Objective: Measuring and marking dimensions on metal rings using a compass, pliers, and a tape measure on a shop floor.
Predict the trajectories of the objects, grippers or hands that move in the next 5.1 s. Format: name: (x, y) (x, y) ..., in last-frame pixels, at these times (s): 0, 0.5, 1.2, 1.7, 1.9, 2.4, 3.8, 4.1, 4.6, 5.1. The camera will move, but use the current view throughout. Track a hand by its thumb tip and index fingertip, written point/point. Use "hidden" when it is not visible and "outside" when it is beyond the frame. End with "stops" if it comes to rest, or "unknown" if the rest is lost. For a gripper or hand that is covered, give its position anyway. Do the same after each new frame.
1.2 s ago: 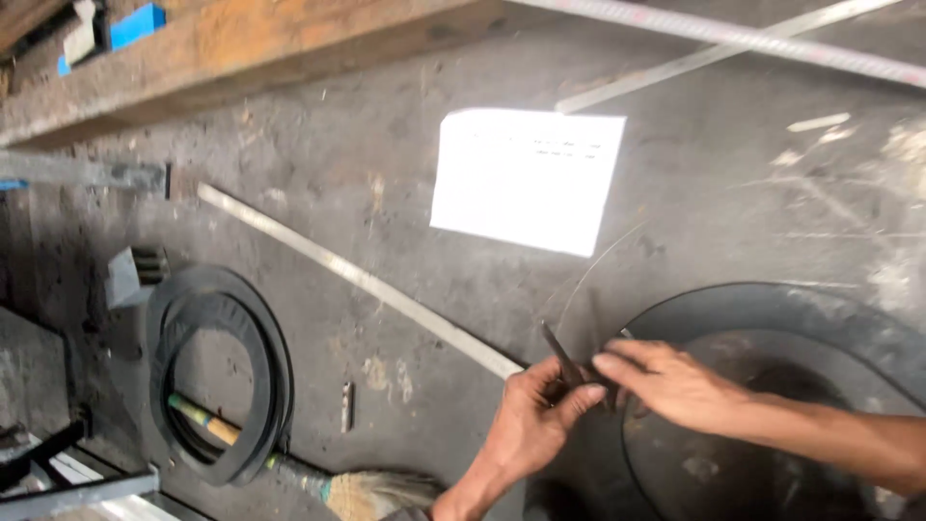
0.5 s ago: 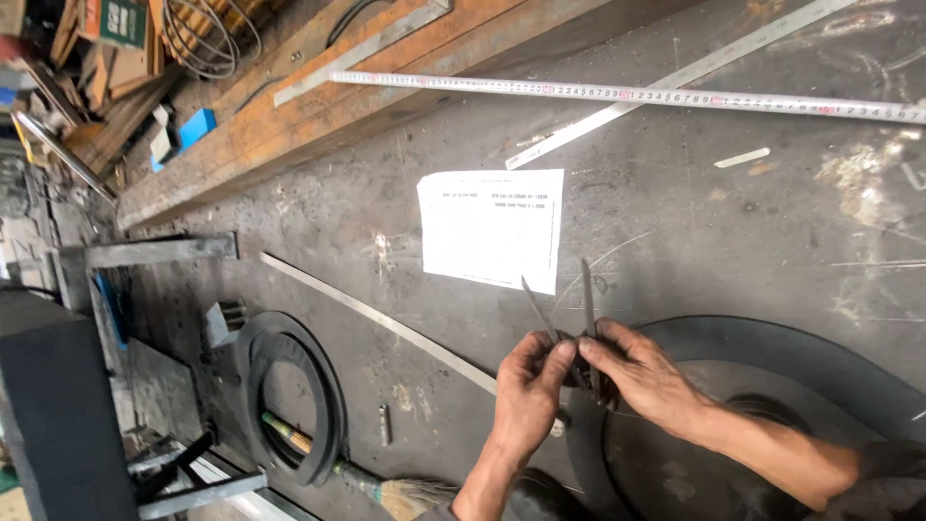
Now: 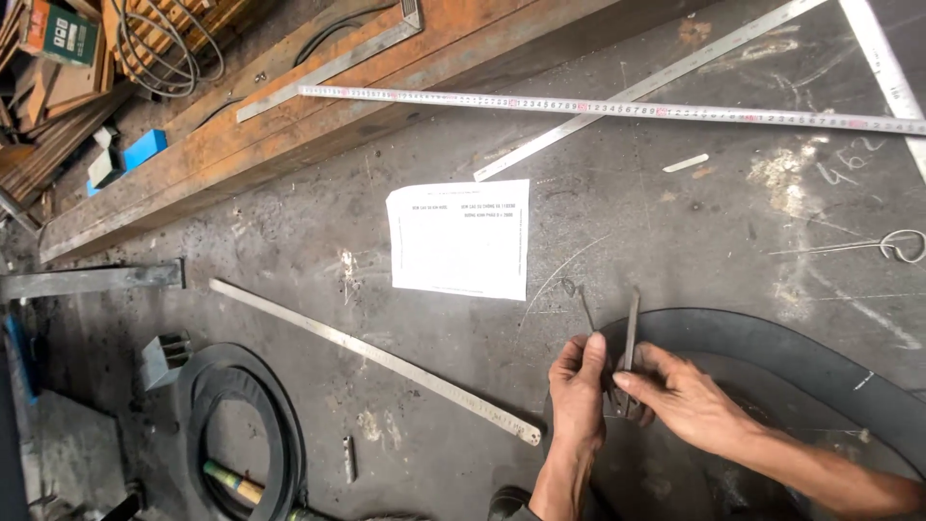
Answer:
metal divider compass: (613, 355) (589, 388) (611, 378) (625, 376) (631, 374) (684, 379) (729, 345) (702, 365) (701, 361) (790, 385)
white tape measure with red marks: (637, 110) (637, 110) (637, 110) (637, 110) (637, 110) (637, 110) (637, 110) (637, 110) (637, 110) (684, 259)
left hand: (594, 338)/(606, 345) (569, 339)/(601, 356) (585, 345)/(608, 361) (596, 342)/(620, 361) (602, 343)/(625, 365) (629, 374)/(621, 345) (678, 276)/(699, 289) (650, 309)/(674, 320) (594, 170)/(587, 150) (670, 269)/(670, 258)
right hand: (612, 372)/(619, 377) (614, 417)/(603, 404) (638, 440)/(626, 404) (675, 446)/(645, 408) (664, 439)/(650, 405) (680, 364)/(673, 359) (746, 302)/(697, 332) (708, 328)/(692, 333) (681, 342)/(691, 324) (763, 368)/(773, 360)

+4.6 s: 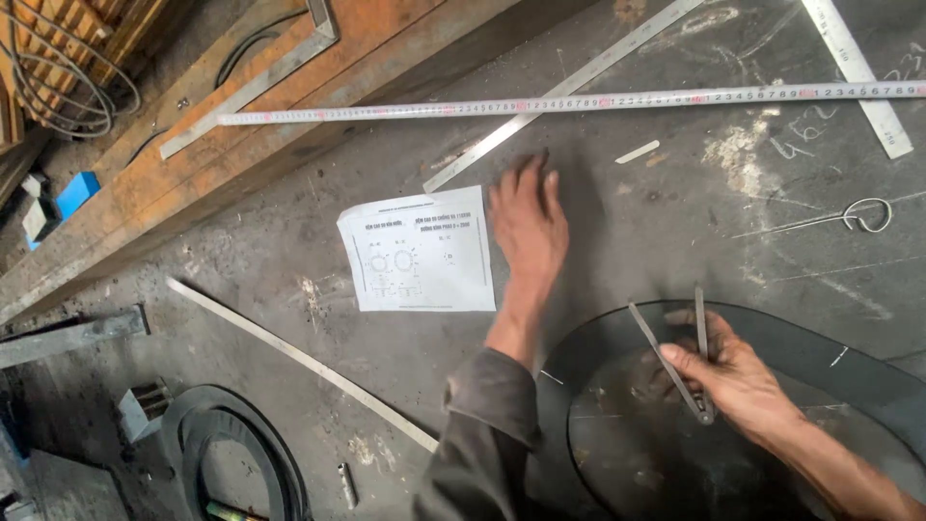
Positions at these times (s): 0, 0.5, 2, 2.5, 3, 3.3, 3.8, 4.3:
metal divider compass: (686, 359) (777, 374) (753, 366) (754, 366) (753, 364) stops
white tape measure with red marks: (593, 101) (657, 257) (695, 308) stops
left hand: (552, 177)/(542, 155) (644, 270)/(643, 257) (699, 322)/(688, 325) (700, 323)/(688, 327) (698, 324)/(686, 328) (699, 322)/(693, 329) (713, 325)/(716, 336) (702, 324)/(714, 336)
right hand: (664, 343)/(672, 318) (749, 360)/(758, 347) (720, 355)/(742, 346) (720, 355)/(742, 346) (719, 356)/(742, 345) (721, 355)/(742, 348) (762, 330)/(767, 351) (763, 330)/(767, 347)

